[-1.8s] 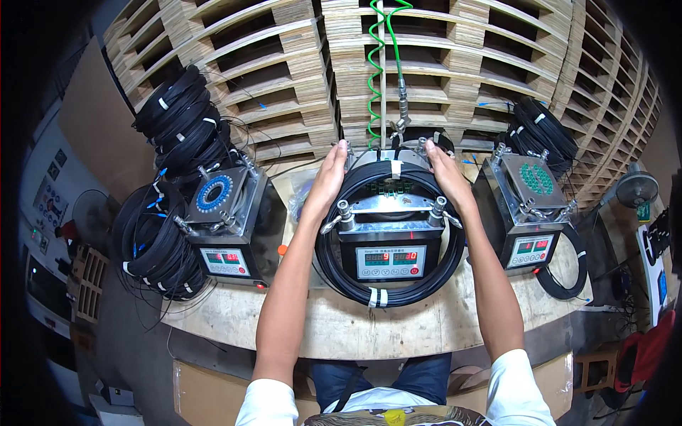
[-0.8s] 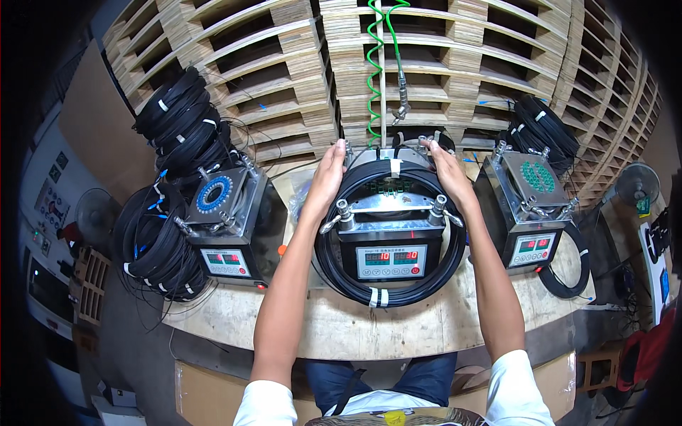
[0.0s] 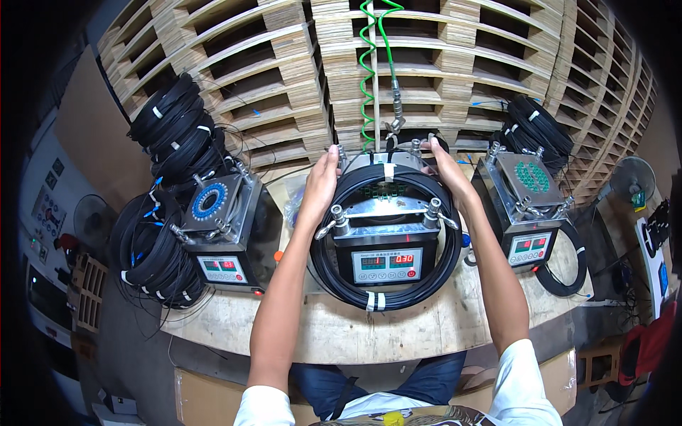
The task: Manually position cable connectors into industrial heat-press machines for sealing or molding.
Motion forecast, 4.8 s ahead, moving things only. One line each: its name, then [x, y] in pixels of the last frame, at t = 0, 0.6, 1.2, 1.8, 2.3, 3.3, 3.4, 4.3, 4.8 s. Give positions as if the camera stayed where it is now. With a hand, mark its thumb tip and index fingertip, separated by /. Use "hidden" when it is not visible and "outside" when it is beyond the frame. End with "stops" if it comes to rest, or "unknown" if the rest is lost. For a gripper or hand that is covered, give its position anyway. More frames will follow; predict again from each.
left hand: [332, 147]/[337, 158] [330, 149]/[335, 157] [330, 150]/[329, 156] [333, 148]/[329, 149] [331, 144]/[336, 150] [337, 130]/[360, 145] [338, 132]/[357, 147] [334, 231]/[320, 228] [331, 226]/[319, 230]
right hand: [430, 138]/[421, 144] [419, 135]/[420, 142] [422, 137]/[417, 136] [399, 140]/[395, 135] [435, 129]/[426, 127] [435, 152]/[431, 148] [435, 151]/[430, 147] [439, 148]/[434, 144] [440, 149]/[433, 144]

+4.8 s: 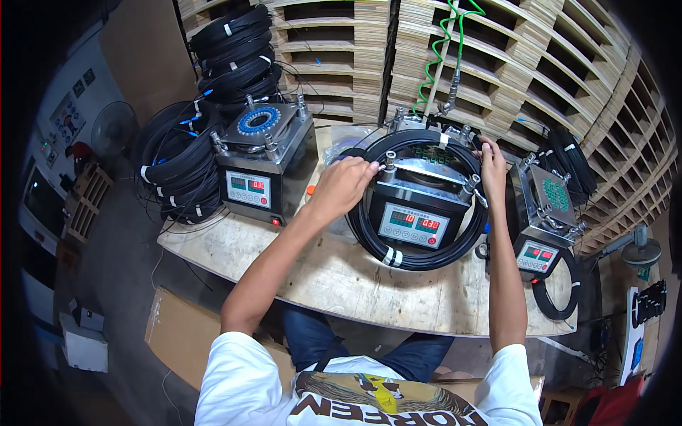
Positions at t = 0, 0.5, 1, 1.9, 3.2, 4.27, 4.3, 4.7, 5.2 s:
left hand: [380, 171]/[365, 174] [420, 178]/[398, 192] [403, 169]/[393, 141] [413, 183]/[393, 140] [435, 143]/[439, 121] [411, 132]/[414, 130] [411, 131]/[413, 129] [421, 101]/[415, 98] [426, 122]/[427, 118]
right hand: [486, 143]/[480, 137] [484, 146]/[479, 140] [478, 194]/[483, 200] [450, 205]/[460, 200] [454, 146]/[457, 140] [450, 143]/[449, 136] [451, 143]/[450, 137] [459, 139]/[460, 133] [460, 139]/[461, 129]

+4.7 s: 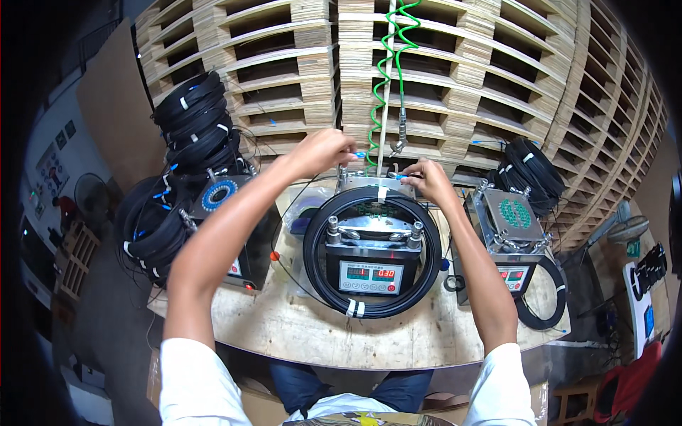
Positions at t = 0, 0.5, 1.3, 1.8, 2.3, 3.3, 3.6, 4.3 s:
coiled black cable with white tape and blue connectors: [372, 251] [368, 250] [368, 251] [368, 250] [368, 252] [365, 247] [361, 247] [351, 365]
left hand: [355, 158]/[350, 156] [361, 178]/[363, 173] [377, 175]/[375, 163] [378, 186]/[383, 175] [363, 190]/[370, 182] [357, 196]/[366, 172] [352, 182]/[360, 154] [344, 325]/[347, 310]
right hand: [401, 184]/[403, 177] [399, 186]/[400, 175] [397, 181]/[395, 159] [388, 179]/[392, 177] [414, 197]/[394, 183] [396, 196]/[393, 183] [397, 181]/[389, 162] [367, 325]/[365, 313]

